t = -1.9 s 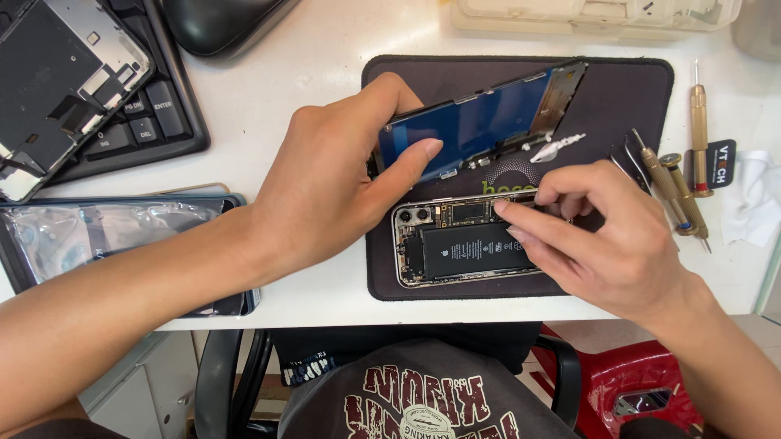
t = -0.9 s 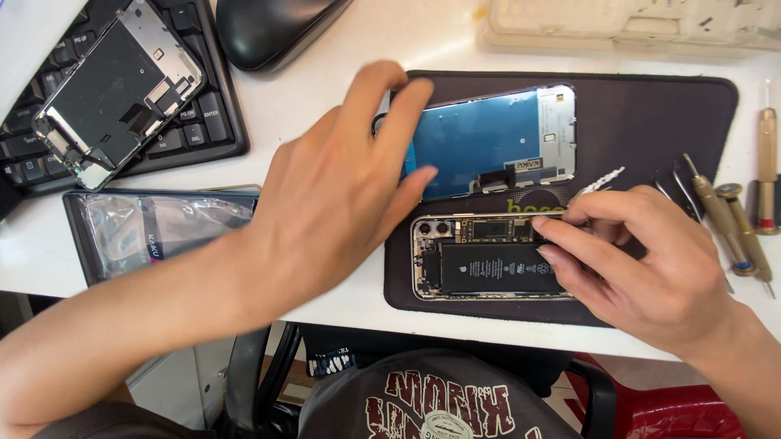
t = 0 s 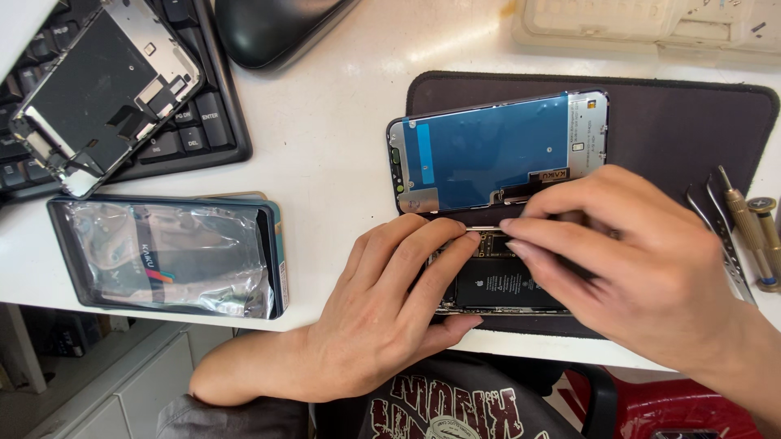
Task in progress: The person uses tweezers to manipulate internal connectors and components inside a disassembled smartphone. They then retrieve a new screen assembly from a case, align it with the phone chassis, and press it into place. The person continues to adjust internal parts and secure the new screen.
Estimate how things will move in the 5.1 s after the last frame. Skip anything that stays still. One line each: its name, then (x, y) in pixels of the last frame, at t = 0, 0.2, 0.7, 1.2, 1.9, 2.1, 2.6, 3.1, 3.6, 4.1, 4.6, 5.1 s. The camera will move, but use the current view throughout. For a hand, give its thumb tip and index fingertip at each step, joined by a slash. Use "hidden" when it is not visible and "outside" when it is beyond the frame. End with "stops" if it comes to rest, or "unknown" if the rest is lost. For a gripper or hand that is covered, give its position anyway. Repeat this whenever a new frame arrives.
open smartphone chassis with battery: (500, 271) (489, 269) (486, 270) (489, 270) (497, 268) (499, 266) (490, 267) (489, 273) (533, 262) (557, 260) (560, 252) (558, 252)
left hand: (468, 324)/(469, 234) (466, 325)/(467, 231) (464, 326)/(467, 235) (467, 326)/(468, 235) (469, 330)/(477, 246) (472, 327)/(488, 253) (469, 322)/(483, 255) (469, 324)/(490, 254) (466, 318)/(501, 234) (508, 317)/(515, 231) (512, 320)/(516, 230) (516, 317)/(516, 230)
right hand: (522, 256)/(517, 229) (514, 259)/(510, 231) (519, 262)/(524, 235) (529, 262)/(540, 234) (533, 266)/(541, 238) (526, 264)/(534, 238) (500, 249)/(495, 222) (503, 244)/(501, 220) (582, 259)/(585, 238) (578, 258)/(582, 227) (564, 266)/(562, 234) (561, 272)/(554, 236)

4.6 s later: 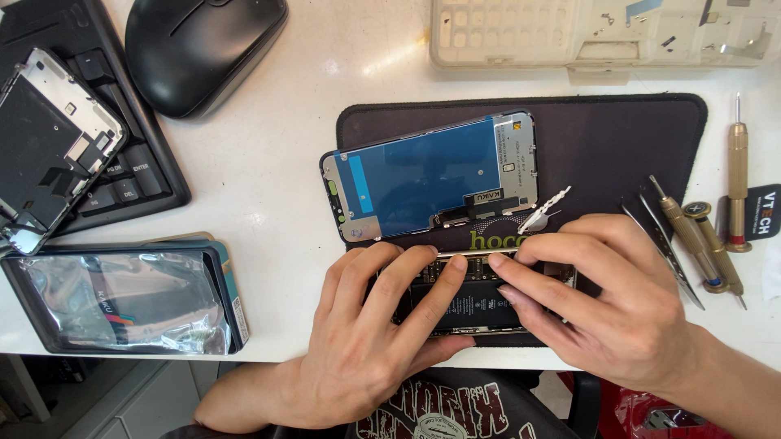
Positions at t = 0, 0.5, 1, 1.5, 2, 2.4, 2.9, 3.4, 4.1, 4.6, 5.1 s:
left hand: (462, 347)/(454, 262) (465, 345)/(454, 262) (469, 345)/(453, 278) (459, 342)/(445, 278) (461, 352)/(439, 290) (457, 351)/(459, 285) (459, 346)/(449, 283) (457, 344)/(462, 279) stops
right hand: (512, 289)/(501, 261) (509, 296)/(493, 264) (506, 290)/(494, 268) (514, 300)/(494, 278) (502, 305)/(477, 281) (509, 301)/(494, 280) (521, 305)/(500, 283) (518, 312)/(506, 294) (516, 314)/(510, 288) (516, 306)/(502, 279) (514, 299)/(502, 277)

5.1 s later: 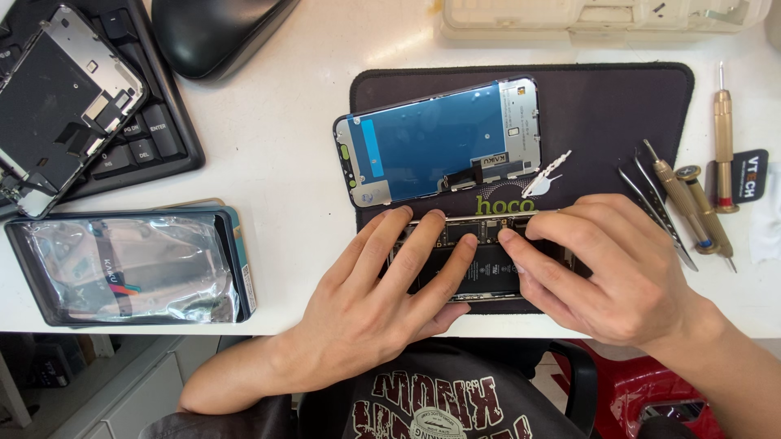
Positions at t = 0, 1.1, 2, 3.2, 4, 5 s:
phone screen assembly with blue backing: (438, 143) (438, 143) (438, 143) (438, 143) (438, 143) (471, 156)
open smartphone chassis with battery: (487, 259) (487, 258) (489, 259) (485, 258) (482, 277) (482, 277)
SIM ejector pin with white string: (545, 177) (545, 177) (545, 177) (545, 177) (547, 190) (622, 148)
left hand: (464, 309)/(466, 241) (461, 306)/(463, 240) (461, 309)/(463, 240) (459, 305)/(462, 240) (451, 335)/(458, 257) (426, 215)/(428, 154)
right hand: (519, 261)/(508, 236) (522, 249)/(512, 227) (530, 246)/(518, 231) (528, 247)/(512, 230) (540, 207)/(535, 180) (637, 173)/(657, 173)

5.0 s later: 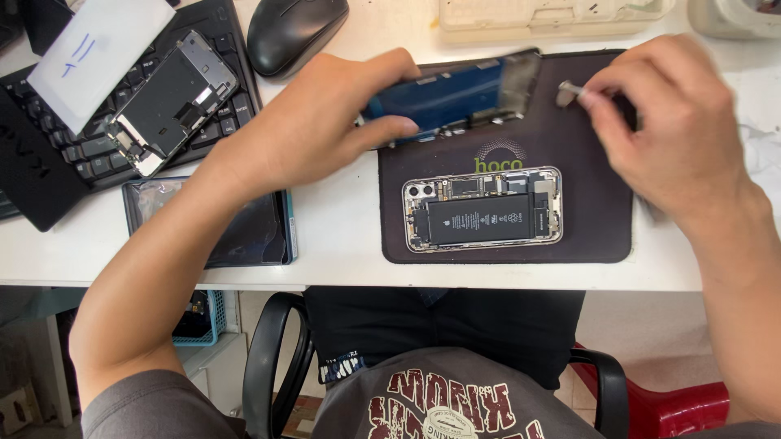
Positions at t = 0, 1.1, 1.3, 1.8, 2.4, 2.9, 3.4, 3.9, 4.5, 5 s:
phone screen assembly with blue backing: (449, 98) (507, 152) (506, 151) (510, 151) (507, 150) (506, 153) (510, 156) stops
SIM ejector pin with white string: (578, 93) (567, 51) stops
left hand: (411, 130)/(409, 81) (430, 166)/(438, 141) (432, 163)/(437, 138) (429, 165)/(447, 127) (430, 162)/(431, 141) (432, 165)/(430, 144) (435, 160)/(429, 151) (440, 163)/(434, 146) stops
right hand: (586, 101)/(598, 94) (488, 174)/(480, 175) (484, 178)/(476, 177) (489, 186)/(474, 173) (501, 180)/(472, 171) (499, 182)/(473, 173) (501, 182)/(482, 172) (503, 185)/(484, 173) (493, 188)/(478, 176) (496, 190)/(480, 177)

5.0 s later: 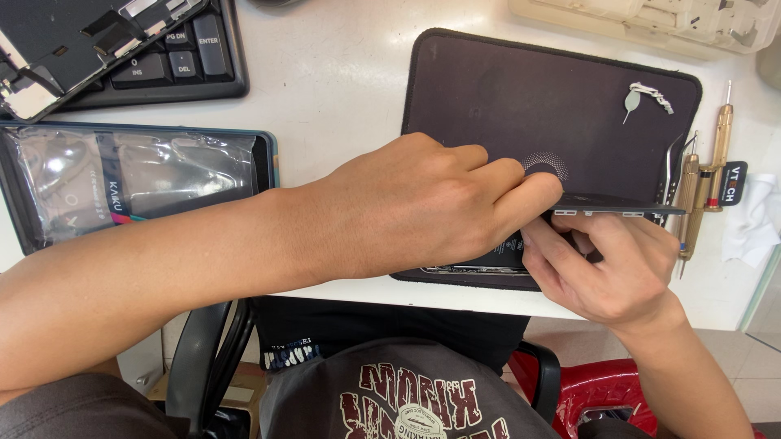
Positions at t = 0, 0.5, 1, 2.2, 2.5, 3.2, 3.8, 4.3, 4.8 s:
left hand: (501, 208)/(511, 185) (500, 208)/(511, 185) (502, 207)/(509, 186) (502, 211)/(510, 190) (498, 202)/(506, 187) (499, 204)/(506, 189) (498, 199)/(499, 189) (491, 201)/(502, 186) (492, 204)/(497, 192)
right hand: (533, 230)/(525, 215) (529, 227)/(524, 213) (535, 227)/(536, 218) (537, 232)/(530, 221) (552, 217)/(544, 210) (531, 227)/(529, 222) (558, 241)/(550, 229) (545, 233)/(536, 216) (539, 235)/(529, 215)

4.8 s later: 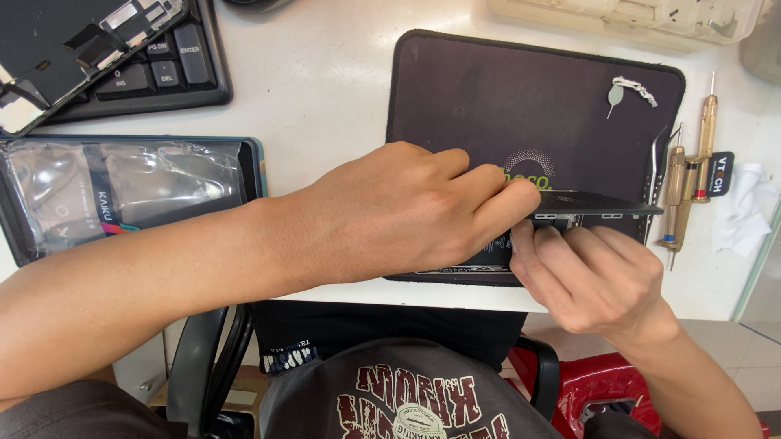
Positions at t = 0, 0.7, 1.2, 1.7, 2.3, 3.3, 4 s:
phone screen assembly with blue backing: (549, 204) (549, 206) (544, 207) (522, 223) (553, 282) (533, 291) (532, 257)
open smartphone chassis with battery: (494, 252) (494, 252) (494, 252) (494, 252) (542, 320) (521, 328) hidden
left hand: (484, 207)/(487, 195) (484, 205)/(483, 193) (482, 207)/(478, 198) (477, 262)/(474, 201) (482, 311)/(539, 250) (470, 313)/(518, 253) (475, 284)/(506, 222)
right hand: (534, 236)/(524, 216) (536, 228)/(526, 215) (526, 234)/(519, 220) (574, 269)/(564, 257) (589, 307)/(618, 255) (518, 327)/(545, 262) (515, 277)/(510, 203)

